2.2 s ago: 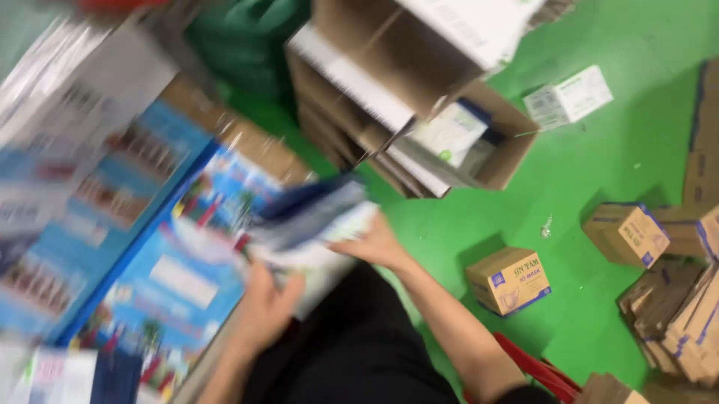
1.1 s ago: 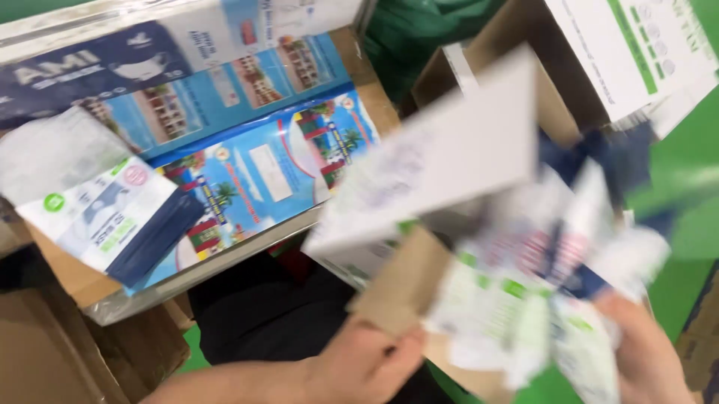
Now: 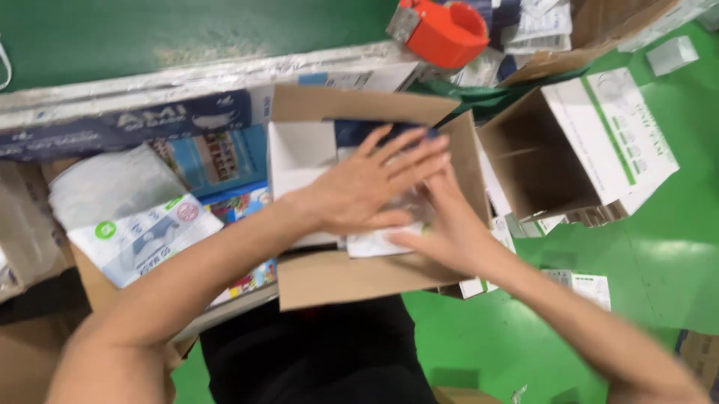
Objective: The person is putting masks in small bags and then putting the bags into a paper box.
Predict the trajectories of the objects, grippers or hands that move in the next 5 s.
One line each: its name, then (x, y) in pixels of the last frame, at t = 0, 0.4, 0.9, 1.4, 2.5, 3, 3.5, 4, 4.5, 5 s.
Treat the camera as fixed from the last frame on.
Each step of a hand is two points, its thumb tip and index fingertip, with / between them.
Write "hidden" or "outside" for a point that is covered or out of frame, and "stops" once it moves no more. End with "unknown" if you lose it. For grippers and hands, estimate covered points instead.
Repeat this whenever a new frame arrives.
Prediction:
bunch of filled mask bags: (380, 213) (363, 246) hidden hidden hidden hidden hidden hidden hidden hidden
white paper mask box: (371, 196) (350, 209) (333, 205) (329, 194) (326, 209) (327, 202) (331, 200) (334, 193) (322, 193) (322, 193)
orange tape dispenser: (440, 30) (440, 30) (440, 30) (440, 30) (440, 30) (440, 30) (428, 47) (434, 153) (443, 169) (422, 169)
left hand: (411, 222)/(440, 160) (388, 209)/(394, 165) (373, 258)/(383, 225) (294, 202)/(278, 146) (379, 268)/(369, 202) (370, 251)/(359, 183) (367, 237)/(357, 183) (369, 216)/(359, 181) (379, 154)/(387, 178) (315, 153)/(316, 173)
right hand: (399, 237)/(404, 175) (425, 244)/(405, 220) (359, 176)/(338, 145) (386, 158)/(376, 128) (368, 177)/(353, 144) (429, 156)/(411, 132) (433, 57)/(455, 22) (471, 148)/(446, 141) (483, 170)/(462, 159) (442, 170)/(434, 153)

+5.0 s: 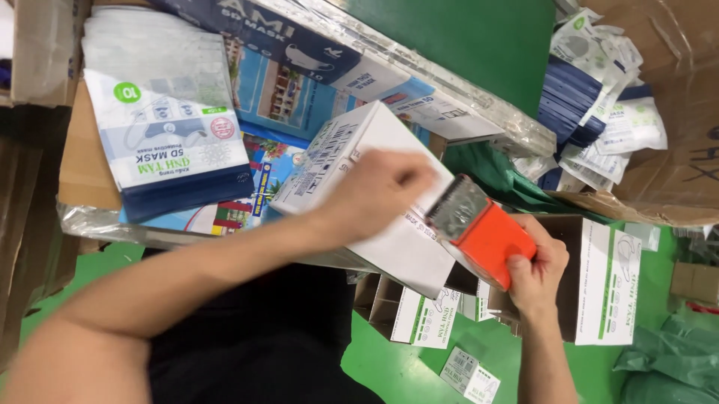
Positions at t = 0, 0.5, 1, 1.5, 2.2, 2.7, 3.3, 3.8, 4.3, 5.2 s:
white paper mask box: (368, 196) (372, 198) (395, 213) (361, 195) (414, 228) outside hidden hidden (504, 348) (504, 348)
orange tape dispenser: (481, 232) (432, 209) (451, 242) (469, 277) (531, 136) stops
open white and green paper box: (410, 314) (410, 314) (410, 314) (410, 314) (410, 314) (410, 314) (410, 314) (410, 314) (427, 331) (427, 324)
stack of white masks: hidden hidden hidden hidden hidden hidden outside hidden hidden (368, 220)
left hand: (425, 169)/(407, 185) (326, 152)/(303, 149) (332, 241)/(386, 118) (427, 306)/(438, 262) (283, 181)/(292, 111) outside (345, 83)/(369, 28) unknown
right hand: (522, 253)/(506, 227) (457, 213)/(463, 199) (483, 256)/(474, 237) (453, 291)/(476, 286) (442, 197)/(489, 180) outside (385, 302)/(373, 303) (401, 317)/(428, 319) (411, 330)/(430, 315) (470, 353)/(473, 353)

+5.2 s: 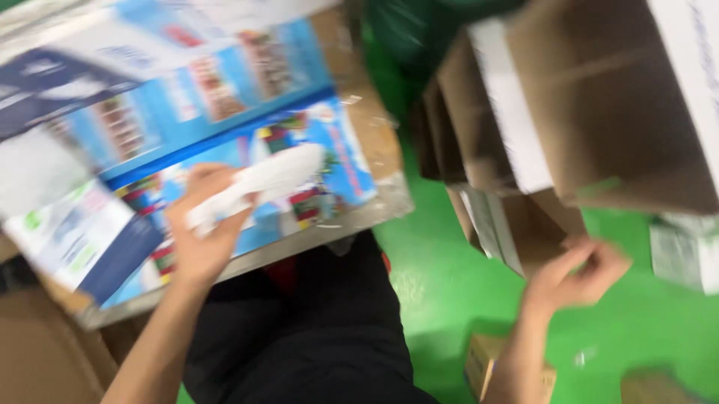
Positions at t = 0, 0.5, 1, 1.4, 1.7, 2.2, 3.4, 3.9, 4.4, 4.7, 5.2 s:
stack of white masks: (258, 185) (229, 215) (225, 216) (229, 201) (176, 244) (178, 252) hidden hidden hidden hidden hidden
stack of white masks: outside outside outside outside outside outside outside outside outside outside (128, 182)
white and navy mask bag: hidden hidden (17, 276) (17, 276) (20, 273) outside (163, 187) (179, 242) (217, 235) (292, 142) (281, 116)
left hand: (254, 201)/(245, 181) (255, 249)/(179, 171) (261, 188)/(260, 159) (231, 204)/(186, 169) (107, 276)/(93, 269) (108, 289)/(92, 289) (205, 214)/(212, 200) (161, 266)/(64, 252) (128, 261)/(123, 270) (5, 28)/outside (118, 173)/(101, 122)
right hand: (571, 237)/(575, 235) (274, 207)/(250, 160) (275, 187)/(252, 155) (293, 170)/(284, 146) (243, 194)/(238, 182) (181, 206)/(177, 200) (226, 214)/(220, 197) (257, 185)/(245, 163) (287, 136)/(282, 123) (317, 100)/(323, 73) (176, 165)/(136, 113)

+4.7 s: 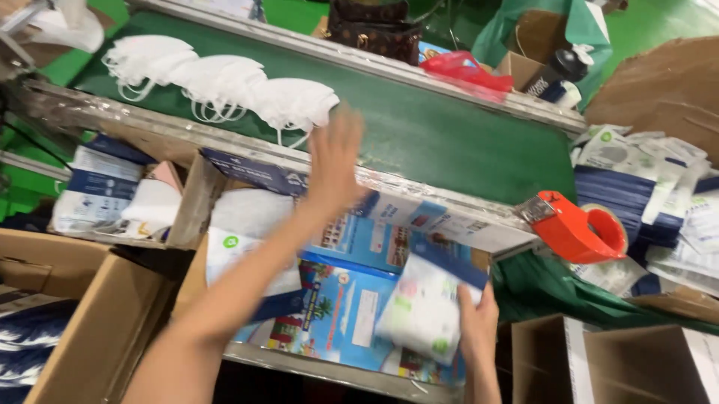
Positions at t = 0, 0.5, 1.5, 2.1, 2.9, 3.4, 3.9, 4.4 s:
stack of white masks: (294, 103) (385, 265) (409, 331) (295, 318) (311, 322) hidden hidden hidden
white and navy mask bag: (430, 301) (434, 282) stops
white and navy mask bag: hidden hidden (254, 268) (267, 262) (297, 249) (332, 260) (349, 291) (354, 307)
left hand: (368, 175)/(357, 125) (356, 253)/(381, 230) (280, 305)/(279, 287) (276, 305)/(276, 292) (298, 289)/(295, 278) (321, 301)/(320, 288) (326, 306)/(307, 268) (326, 280)/(324, 268)
right hand: (456, 288)/(464, 276) (391, 270)/(409, 239) (390, 314)/(390, 303) (308, 296)/(314, 280) (329, 310)/(328, 296) (339, 297)/(338, 283) (368, 308)/(368, 289) (406, 294)/(405, 293)

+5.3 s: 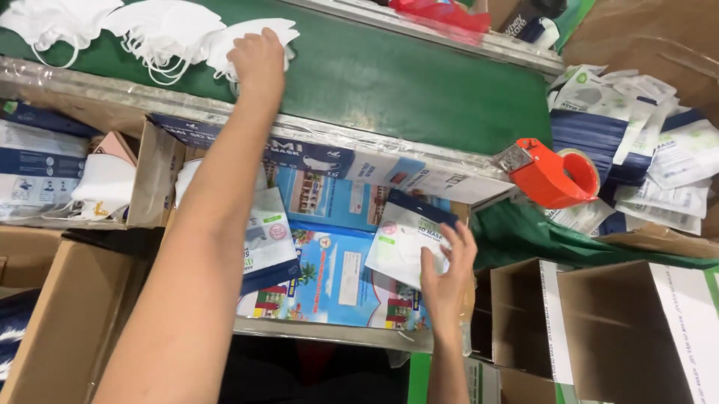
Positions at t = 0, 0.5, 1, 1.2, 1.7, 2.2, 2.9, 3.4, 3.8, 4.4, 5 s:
stack of white masks: (249, 47) (321, 284) (304, 320) (315, 322) (254, 322) (281, 329) hidden hidden hidden hidden hidden
stack of white masks: (163, 31) (163, 31) (163, 31) (163, 31) (163, 31) (163, 31) (163, 31) (163, 31) (163, 31) (163, 31) (311, 271)
white and navy mask bag: (412, 238) (410, 256) stops
white and navy mask bag: (265, 241) (265, 241) (265, 241) (238, 259) (240, 253) (307, 231) (281, 238) (325, 257) (320, 308) (412, 252) (420, 260)
left hand: (277, 68)/(261, 39) (310, 317)/(280, 236) (322, 312)/(319, 255) (279, 304)/(273, 277) (260, 298)/(259, 289) (280, 304)/(262, 290) (288, 286)/(294, 273) (301, 300)/(271, 264) (288, 303)/(286, 294) (328, 163)/(302, 110) (304, 285)/(295, 231)
right hand: (428, 248)/(450, 223) (345, 285)/(348, 259) (336, 320)/(348, 267) (355, 304)/(353, 288) (303, 283)/(307, 262) (338, 270)/(342, 255) (327, 285)/(327, 270) (360, 274)/(358, 262) (362, 302)/(364, 293) (423, 273)/(437, 252) (345, 265)/(354, 237)

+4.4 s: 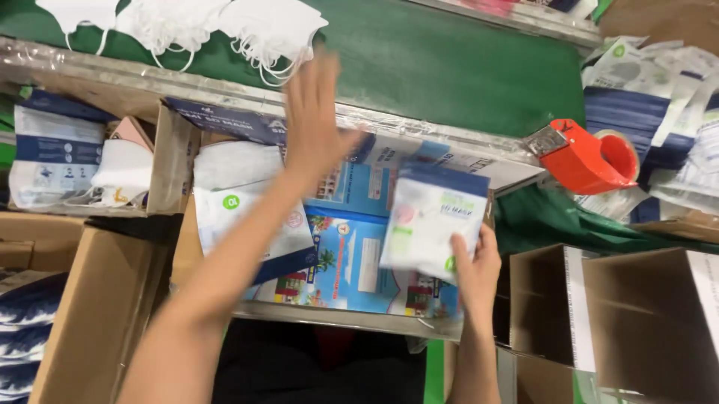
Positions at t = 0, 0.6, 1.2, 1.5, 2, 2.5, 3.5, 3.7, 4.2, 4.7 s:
stack of white masks: (273, 28) (352, 224) (338, 268) (341, 258) (349, 262) (342, 277) (279, 304) (302, 288) (337, 269) hidden
white and navy mask bag: (264, 230) (264, 230) (264, 230) (264, 230) (264, 230) (264, 230) (256, 231) (263, 234) (333, 202) (319, 222)
left hand: (359, 126)/(337, 67) (336, 245)/(330, 191) (340, 275)/(336, 215) (342, 270)/(338, 209) (341, 247)/(347, 236) (331, 284)/(334, 222) (283, 277)/(285, 262) (280, 274)/(279, 258) (296, 250)/(274, 229) (339, 263)/(326, 239)
right hand: (449, 240)/(463, 221) (375, 228)/(385, 201) (334, 275)/(377, 210) (346, 268)/(374, 208) (398, 235)/(392, 229) (338, 288)/(357, 231) (305, 275)/(307, 264) (320, 259)/(325, 245) (362, 229)/(371, 207) (358, 250)/(358, 233)

